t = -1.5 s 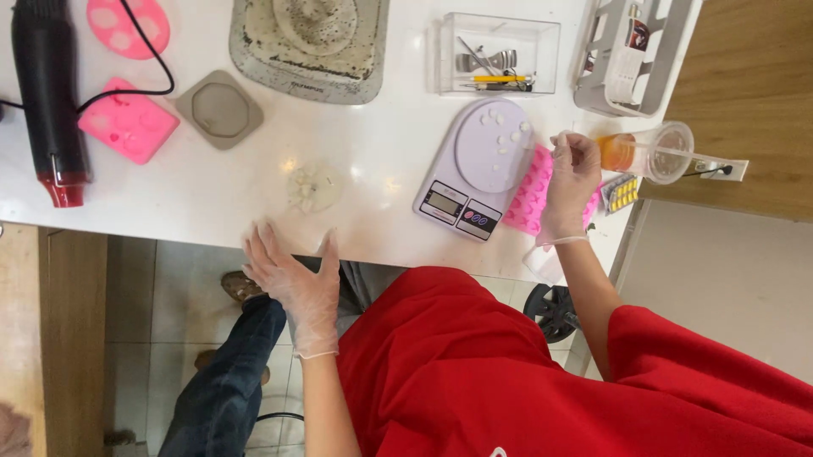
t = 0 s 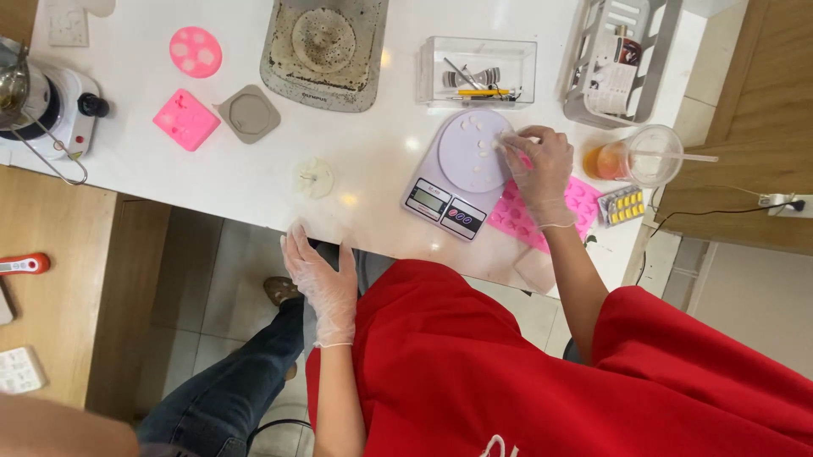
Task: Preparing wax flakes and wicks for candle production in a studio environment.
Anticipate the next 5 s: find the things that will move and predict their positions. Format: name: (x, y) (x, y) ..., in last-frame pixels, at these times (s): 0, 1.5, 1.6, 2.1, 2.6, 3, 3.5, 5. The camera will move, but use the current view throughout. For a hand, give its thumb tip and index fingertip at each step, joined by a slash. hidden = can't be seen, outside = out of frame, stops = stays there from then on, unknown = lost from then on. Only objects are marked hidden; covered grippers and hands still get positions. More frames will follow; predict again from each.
small white wax petal: (498, 143) (475, 174) (448, 187) (358, 234) (335, 190) (329, 165) (309, 173) (316, 174)
left hand: (345, 246)/(296, 225) (361, 250)/(312, 234) (368, 250)/(331, 230) (338, 242)/(360, 230) (306, 234)/(327, 227) (294, 230)/(307, 224) (274, 217)/(276, 206) (273, 217)/(278, 206)
right hand: (506, 151)/(507, 138) (482, 179)/(485, 165) (453, 197)/(453, 183) (364, 243)/(358, 230) (339, 192)/(340, 183) (332, 164)/(331, 153) (318, 176)/(312, 166) (327, 175)/(319, 166)

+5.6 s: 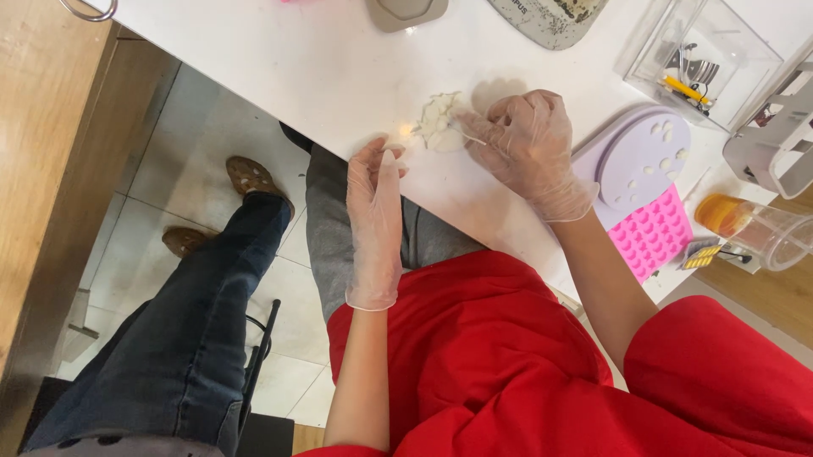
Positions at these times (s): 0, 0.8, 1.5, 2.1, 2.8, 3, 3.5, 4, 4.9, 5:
small white wax petal: hidden hidden hidden hidden (692, 164) (685, 165) (695, 165) (710, 185) (515, 127) (506, 114)
left hand: (389, 158)/(386, 139) (389, 159)/(386, 137) (388, 156)/(387, 137) (393, 162)/(388, 141) (411, 212)/(408, 196) (423, 213)/(418, 194) (430, 230)/(421, 206) (429, 231)/(423, 207) (386, 218)/(389, 200) (387, 216)/(388, 197)
right hand: (475, 138)/(460, 115) (481, 142)/(450, 112) (491, 133)/(463, 103) (494, 144)/(472, 111) (706, 175)/(717, 162) (687, 173)/(700, 162) (691, 175)/(701, 161) (712, 190)/(716, 180) (526, 131)/(525, 122) (512, 120)/(512, 110)

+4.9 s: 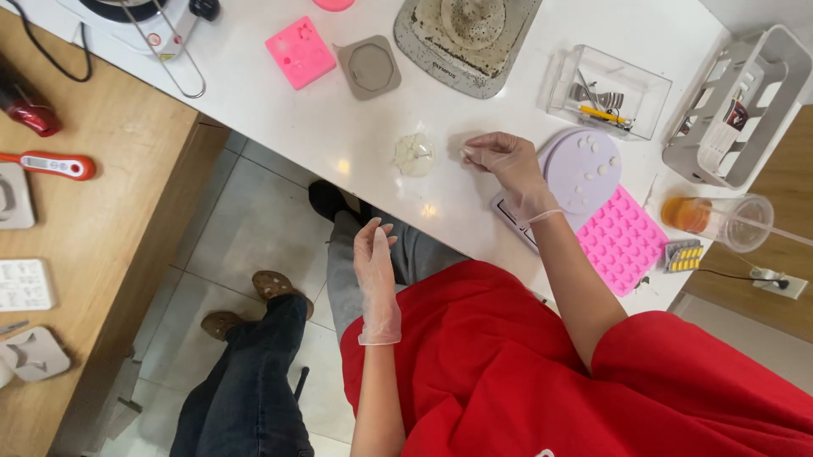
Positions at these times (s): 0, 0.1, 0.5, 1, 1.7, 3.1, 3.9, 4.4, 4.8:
small white wax petal: (462, 151) (455, 144) (437, 137) (437, 145) (426, 137) hidden hidden hidden hidden
right hand: (471, 152)/(470, 148) (460, 147)/(459, 141) (449, 136)/(446, 130) (447, 141)/(444, 134) (438, 141)/(438, 134) (432, 176)/(444, 175) (434, 181)/(443, 172) (427, 186)/(439, 179) (429, 181)/(431, 167)

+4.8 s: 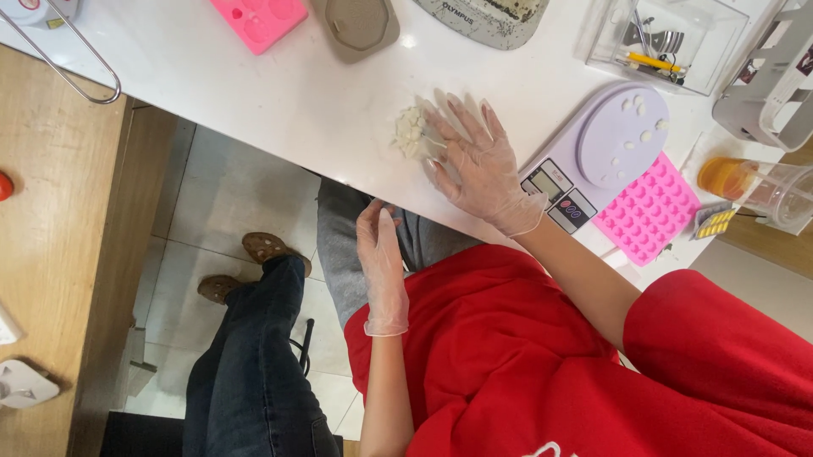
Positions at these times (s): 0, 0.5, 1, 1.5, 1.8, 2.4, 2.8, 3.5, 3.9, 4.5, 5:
left hand: (383, 214)/(383, 199) (382, 214)/(382, 200) (381, 214)/(381, 200) (379, 216)/(378, 199) (369, 225)/(369, 207) (366, 243)/(365, 220) (367, 249)/(365, 224) (373, 257)/(366, 228) stops
right hand: (435, 162)/(437, 145) (440, 160)/(437, 143) (440, 158)/(440, 148) (434, 167)/(439, 154) (439, 163)/(448, 158) (433, 161)/(428, 131) (431, 161)/(424, 128) (433, 143)/(426, 97) (428, 137)/(418, 82) (437, 92)/(441, 68) (421, 90)/(427, 77)

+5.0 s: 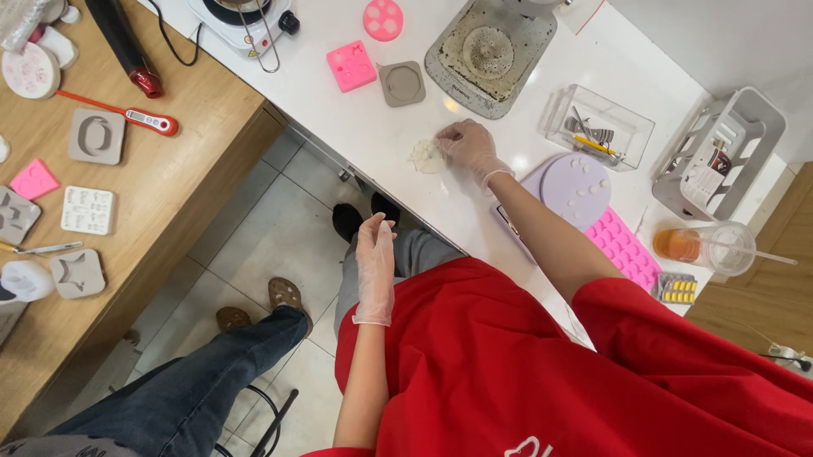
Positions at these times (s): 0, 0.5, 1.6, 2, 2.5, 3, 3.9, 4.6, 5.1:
black heat gun with red nozzle: (122, 41) (122, 41) (122, 41) (122, 41) (122, 41) (122, 41) (22, 65) (370, 211) (504, 165)
left hand: (382, 224)/(383, 214) (383, 226)/(384, 215) (403, 222)/(401, 213) (401, 222)/(401, 213) (347, 225)/(350, 218) (124, 77)/(98, 84) (19, 49)/(32, 65) (417, 226)/(370, 223) (536, 209)/(485, 195)
right hand: (438, 144)/(443, 139) (436, 147)/(441, 141) (764, 193)/(758, 197) (583, 180)/(585, 178) (581, 159)/(593, 157) (607, 115)/(612, 116) (459, 59)/(458, 41) (332, 187)/(319, 196) (502, 168)/(464, 143)

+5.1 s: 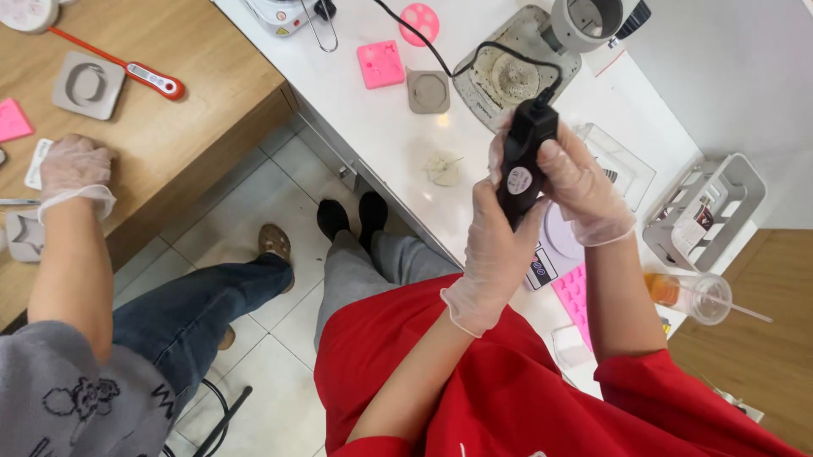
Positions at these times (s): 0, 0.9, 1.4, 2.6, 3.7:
black heat gun with red nozzle: (523, 159) (527, 111) (513, 112) (517, 121) (509, 70)
left hand: (545, 204)/(499, 184) (441, 184)/(409, 133) (436, 188)/(417, 133) (452, 174)/(425, 120) (489, 111)/(461, 29)
right hand: (548, 148)/(503, 125) (493, 121)/(502, 106) (478, 122)/(486, 105) (482, 128)/(490, 117) (476, 71)/(491, 51)

